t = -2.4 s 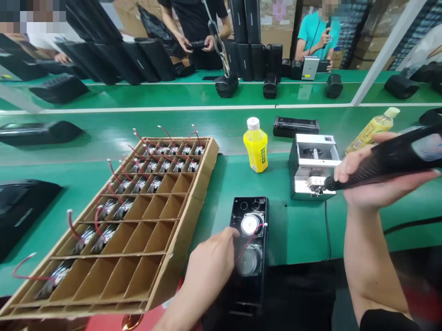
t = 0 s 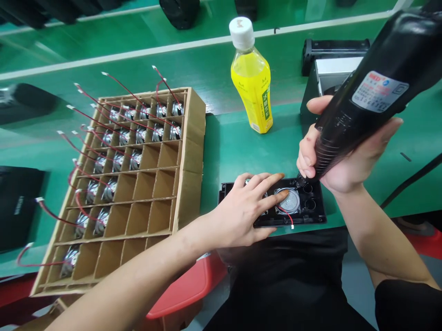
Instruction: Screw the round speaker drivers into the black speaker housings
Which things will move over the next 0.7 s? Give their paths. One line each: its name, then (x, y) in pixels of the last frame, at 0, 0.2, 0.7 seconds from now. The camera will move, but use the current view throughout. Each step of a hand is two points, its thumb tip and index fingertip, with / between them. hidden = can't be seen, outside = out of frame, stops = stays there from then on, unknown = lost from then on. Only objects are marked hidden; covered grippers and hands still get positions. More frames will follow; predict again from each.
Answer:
black electric screwdriver: (363, 101) (370, 109) (358, 138)
right hand: (352, 119)/(292, 157) (375, 133)/(294, 152) (379, 162)/(299, 154)

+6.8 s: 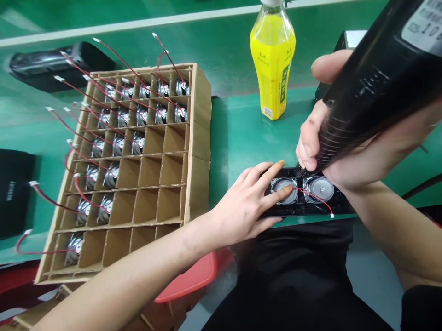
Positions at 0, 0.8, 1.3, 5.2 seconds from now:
black electric screwdriver: (376, 83) (351, 95) (342, 99) (302, 98)
black speaker housing: (303, 191) (300, 192) (300, 193) (314, 188)

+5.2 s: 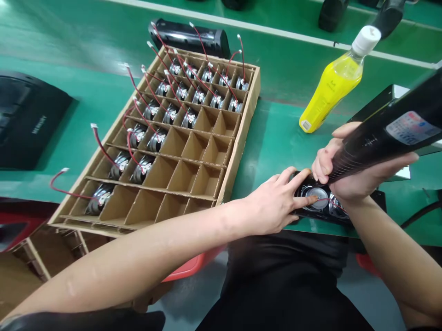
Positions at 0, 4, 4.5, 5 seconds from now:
black speaker housing: hidden (307, 196) (307, 196) (322, 202)
left hand: (297, 217)/(318, 197) (119, 169)/(135, 168) (132, 163)/(150, 170) (138, 152)/(133, 154)

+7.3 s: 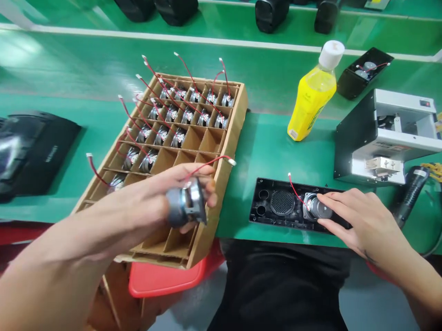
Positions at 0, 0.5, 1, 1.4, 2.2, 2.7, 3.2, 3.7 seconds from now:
round speaker driver with red wire: hidden (248, 176) (245, 175) (244, 176) (283, 201) stops
right hand: (322, 215)/(321, 198) (317, 215)/(314, 200) (315, 213)/(313, 200) (317, 215)/(315, 199) (313, 204)/(316, 209) (316, 211)/(318, 212) stops

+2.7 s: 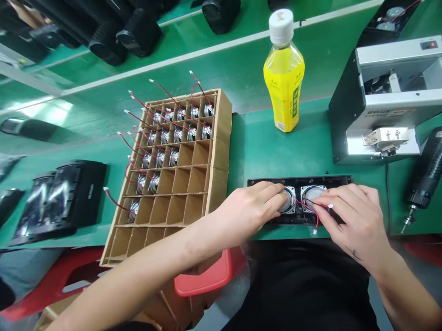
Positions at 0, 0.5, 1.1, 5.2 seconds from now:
left hand: (282, 209)/(283, 201) (282, 207)/(283, 202) (282, 210)/(283, 200) (293, 219)/(317, 195)

